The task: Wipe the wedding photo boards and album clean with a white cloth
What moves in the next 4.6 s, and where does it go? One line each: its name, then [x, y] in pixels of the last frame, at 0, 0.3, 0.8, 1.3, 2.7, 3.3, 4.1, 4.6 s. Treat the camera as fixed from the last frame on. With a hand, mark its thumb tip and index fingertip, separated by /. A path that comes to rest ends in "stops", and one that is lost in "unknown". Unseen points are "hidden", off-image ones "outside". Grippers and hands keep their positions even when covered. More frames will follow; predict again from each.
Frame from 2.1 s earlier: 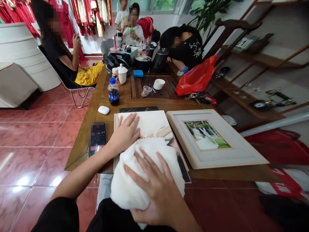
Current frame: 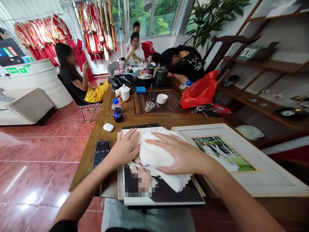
white cloth: [164, 155] [166, 157] [163, 174] [165, 163] [164, 159] [175, 186] [171, 188] [180, 177]
left hand: [140, 145]/[140, 133] [143, 180]/[139, 139] unknown
right hand: [158, 167]/[147, 141] [160, 169]/[148, 141] [166, 198]/[141, 167] [160, 180]/[143, 155] [163, 177]/[145, 154] [167, 209]/[145, 175] [159, 210]/[142, 177] [170, 189]/[159, 164]

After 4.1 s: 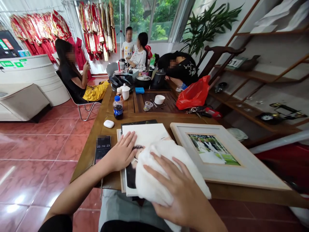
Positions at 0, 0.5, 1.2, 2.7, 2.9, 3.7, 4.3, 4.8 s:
white cloth: [169, 177] [177, 168] [173, 162] [157, 143] [157, 141] [157, 133] [179, 173] [167, 160]
left hand: [138, 151]/[138, 137] [138, 151]/[138, 136] [138, 151]/[138, 137] [137, 151]/[138, 137] [137, 152]/[139, 137] [138, 151]/[138, 138] [140, 152]/[139, 137] [142, 177]/[136, 138]
right hand: [159, 197]/[144, 167] [168, 178]/[159, 156] [164, 168]/[157, 148] [145, 151]/[140, 133] [146, 148]/[141, 130] [147, 134]/[145, 122] [174, 186]/[162, 161] [159, 170]/[149, 148]

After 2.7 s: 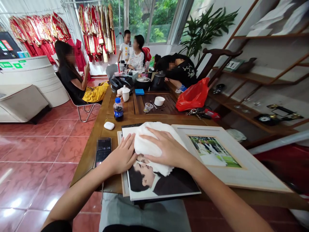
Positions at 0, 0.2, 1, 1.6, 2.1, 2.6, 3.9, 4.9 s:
white cloth: [158, 146] [159, 144] [158, 135] [181, 176] [169, 162] [154, 132] [165, 160] [163, 158]
left hand: [139, 154]/[140, 139] [139, 154]/[140, 139] [139, 154]/[139, 140] [142, 155]/[141, 139] [144, 180]/[137, 140] stops
right hand: [146, 153]/[141, 135] [147, 150]/[142, 132] [149, 136]/[146, 123] [177, 190]/[164, 164] [161, 173]/[151, 150] [142, 138]/[139, 123] [153, 173]/[144, 151] [150, 173]/[141, 151]

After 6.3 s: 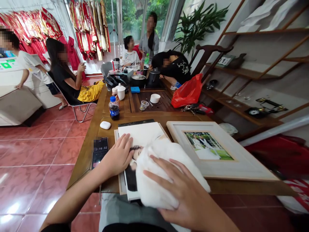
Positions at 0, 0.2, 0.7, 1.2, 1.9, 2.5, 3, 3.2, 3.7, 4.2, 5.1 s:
white cloth: [169, 178] [178, 174] [160, 175] [176, 168] [170, 157] [159, 143] [158, 145] [156, 137] [153, 135] [166, 151] [164, 152]
right hand: [162, 202]/[144, 173] [174, 187]/[162, 164] [151, 198]/[135, 171] [163, 178]/[154, 157] [160, 162]/[154, 144] [154, 149]/[150, 133] [145, 153]/[139, 136] [149, 142]/[146, 128] [140, 143]/[136, 127] [158, 160]/[151, 141] [157, 163]/[148, 143]

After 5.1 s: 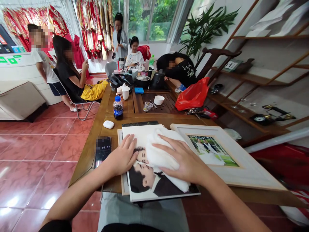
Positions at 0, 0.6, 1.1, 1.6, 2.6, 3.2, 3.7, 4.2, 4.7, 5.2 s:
white cloth: [168, 154] [153, 131] [166, 157] [161, 183] [165, 183] [168, 176] [181, 165] [168, 165] [170, 152] [167, 142]
right hand: [161, 165]/[152, 145] [141, 139]/[138, 124] [155, 170]/[146, 149] [150, 214]/[134, 178] [148, 204]/[138, 172] [152, 190]/[143, 165] [168, 168]/[166, 149] [150, 169]/[147, 149] [155, 156]/[153, 138] [155, 145]/[153, 130]

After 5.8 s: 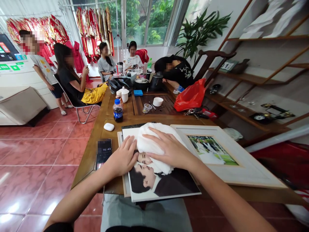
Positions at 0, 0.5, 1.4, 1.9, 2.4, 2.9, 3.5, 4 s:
white cloth: [160, 146] [157, 144] [158, 144] [174, 176] [160, 139] [164, 142] [182, 181] [162, 185]
right hand: [147, 152]/[143, 135] [145, 151]/[139, 135] [147, 151]/[142, 136] [173, 204]/[155, 175] [152, 146]/[148, 132] [158, 149]/[153, 134] [175, 198]/[164, 173] [151, 221]/[137, 184]

